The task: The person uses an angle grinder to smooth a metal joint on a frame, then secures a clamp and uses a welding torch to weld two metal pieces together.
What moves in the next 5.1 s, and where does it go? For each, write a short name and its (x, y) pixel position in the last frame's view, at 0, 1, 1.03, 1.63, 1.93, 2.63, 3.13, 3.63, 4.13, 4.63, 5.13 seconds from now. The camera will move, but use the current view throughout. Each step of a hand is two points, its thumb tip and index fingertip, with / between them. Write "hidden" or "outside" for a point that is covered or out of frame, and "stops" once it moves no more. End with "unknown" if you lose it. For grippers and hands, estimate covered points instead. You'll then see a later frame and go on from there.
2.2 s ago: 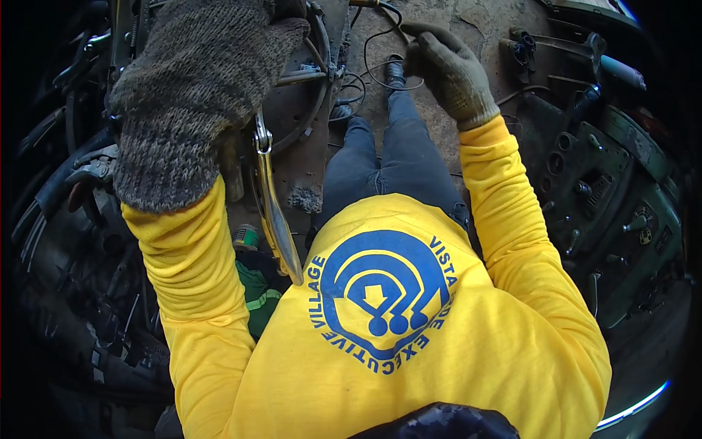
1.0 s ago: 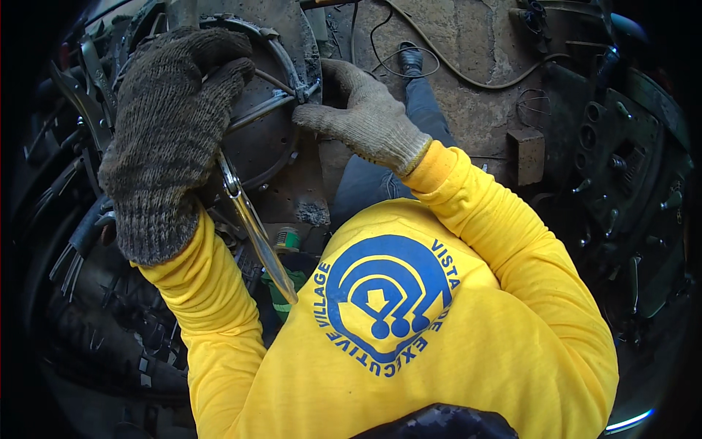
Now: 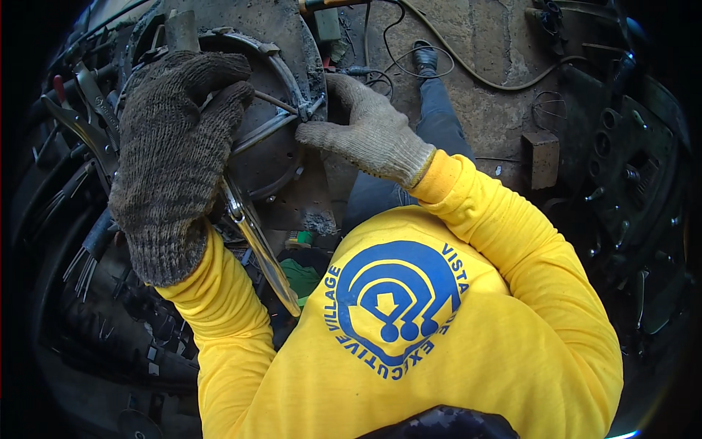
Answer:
thin curved metal rod: (267, 98) (266, 98) (266, 98) (277, 95) (280, 93) (277, 94) (269, 102) (278, 95) (271, 98) (276, 97) (277, 93)
left hand: (235, 98)/(231, 69) (236, 91)/(229, 70) (236, 92)/(228, 70) (250, 84)/(240, 62) (249, 81)/(240, 59) (248, 82)/(239, 67) (263, 83)/(252, 70) (254, 78)/(245, 63) (253, 77)/(237, 56) (248, 75)/(237, 59) (250, 74)/(233, 53)
right hand: (297, 136)/(319, 82) (296, 138)/(320, 82) (296, 138)/(320, 82) (308, 129)/(329, 83) (308, 128)/(329, 82) (308, 128)/(327, 86) (314, 125)/(328, 92) (311, 122)/(324, 96) (342, 112)/(327, 90) (326, 87)/(333, 87) (326, 89)/(324, 89)

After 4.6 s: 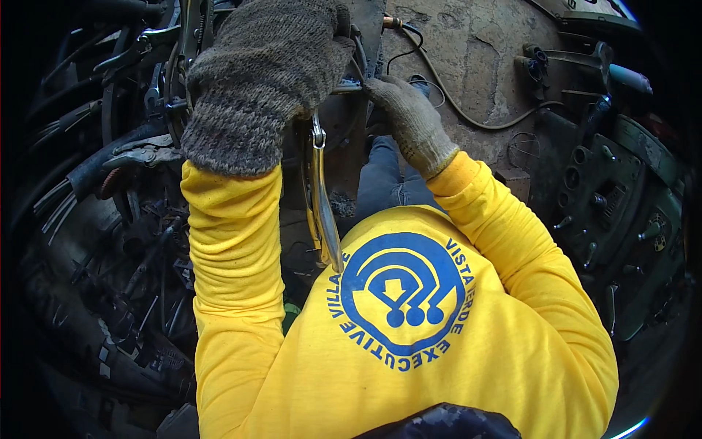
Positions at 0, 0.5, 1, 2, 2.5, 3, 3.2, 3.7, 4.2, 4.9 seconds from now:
welding electrode holder: hidden hidden hidden hidden hidden hidden (566, 74) (451, 34) (451, 32) (440, 39)
left hand: (345, 40)/(332, 27) (344, 41)/(331, 20) (333, 43)/(326, 30) (334, 52)/(324, 45) (332, 52)/(325, 50) (338, 46)/(332, 33) (335, 45)/(328, 33) stops
right hand: (370, 83)/(363, 90) (369, 85)/(358, 88) (439, 51)/(407, 62) unknown

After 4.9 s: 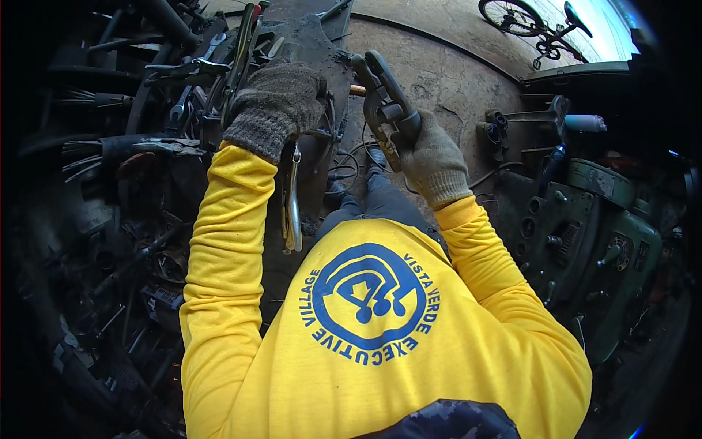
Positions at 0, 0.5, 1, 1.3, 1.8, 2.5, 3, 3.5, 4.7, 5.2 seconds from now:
welding electrode holder: (391, 103) (399, 97) (408, 94) (394, 95) (392, 98) (401, 90) (395, 93) (397, 95) (392, 177) (384, 179)
right hand: (398, 135)/(411, 120) (403, 135)/(416, 120) (405, 135)/(414, 117) (399, 132)/(412, 113) (400, 133)/(414, 115) (398, 128)/(406, 114) (400, 129)/(413, 111) (407, 130)/(415, 114) (385, 208)/(395, 182) (379, 209)/(390, 183)

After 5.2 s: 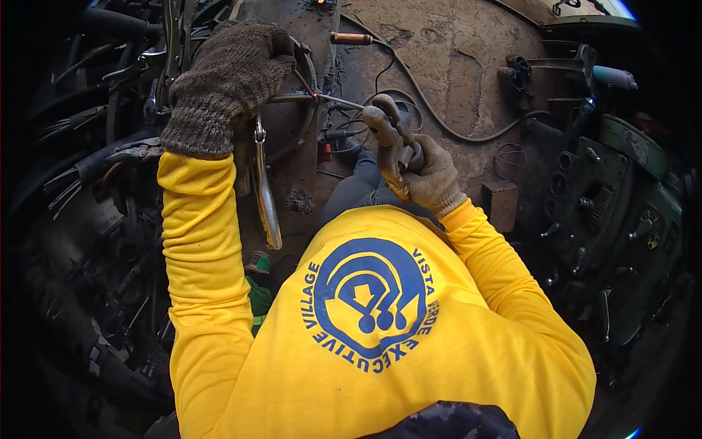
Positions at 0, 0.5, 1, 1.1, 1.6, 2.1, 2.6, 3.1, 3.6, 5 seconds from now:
welding electrode holder: (392, 137) (388, 135) (394, 135) (394, 135) (391, 134) (387, 134) (393, 138) (399, 123) (407, 119) (453, 59)
left hand: (282, 59)/(279, 45) (291, 61)/(287, 49) (283, 61)/(279, 48) (283, 62)/(278, 50) (280, 58)/(275, 46) (283, 57)/(276, 43) (281, 60)/(274, 43) (281, 61)/(275, 42) (284, 60)/(279, 44) (295, 51)/(294, 40)
right hand: (388, 174)/(399, 142) (387, 173)/(398, 141) (392, 169)/(399, 142) (391, 171)/(397, 144) (388, 170)/(398, 141) (386, 173)/(396, 141) (392, 163)/(391, 141) (396, 163)/(406, 136) (400, 156)/(411, 132) (429, 100)/(443, 80)

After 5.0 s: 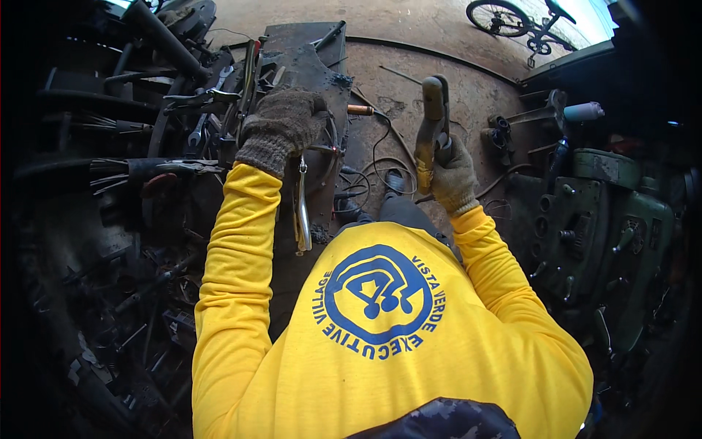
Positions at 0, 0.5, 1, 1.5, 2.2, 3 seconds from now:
welding electrode holder: (433, 123) (485, 72) (496, 20) (462, 1) outside outside
thin curved metal rod: (328, 133) (328, 128) (328, 124) (292, 114) stops
left hand: (322, 116)/(321, 107) (328, 110)/(322, 102) (315, 118)/(312, 107) (283, 149)/(274, 137) (300, 148)/(273, 145) (298, 127)/(268, 140)
right hand: (417, 155)/(426, 140) (455, 101)/(462, 86) (479, 40)/(475, 22) (457, 13)/(449, 9) outside (338, 2)/outside

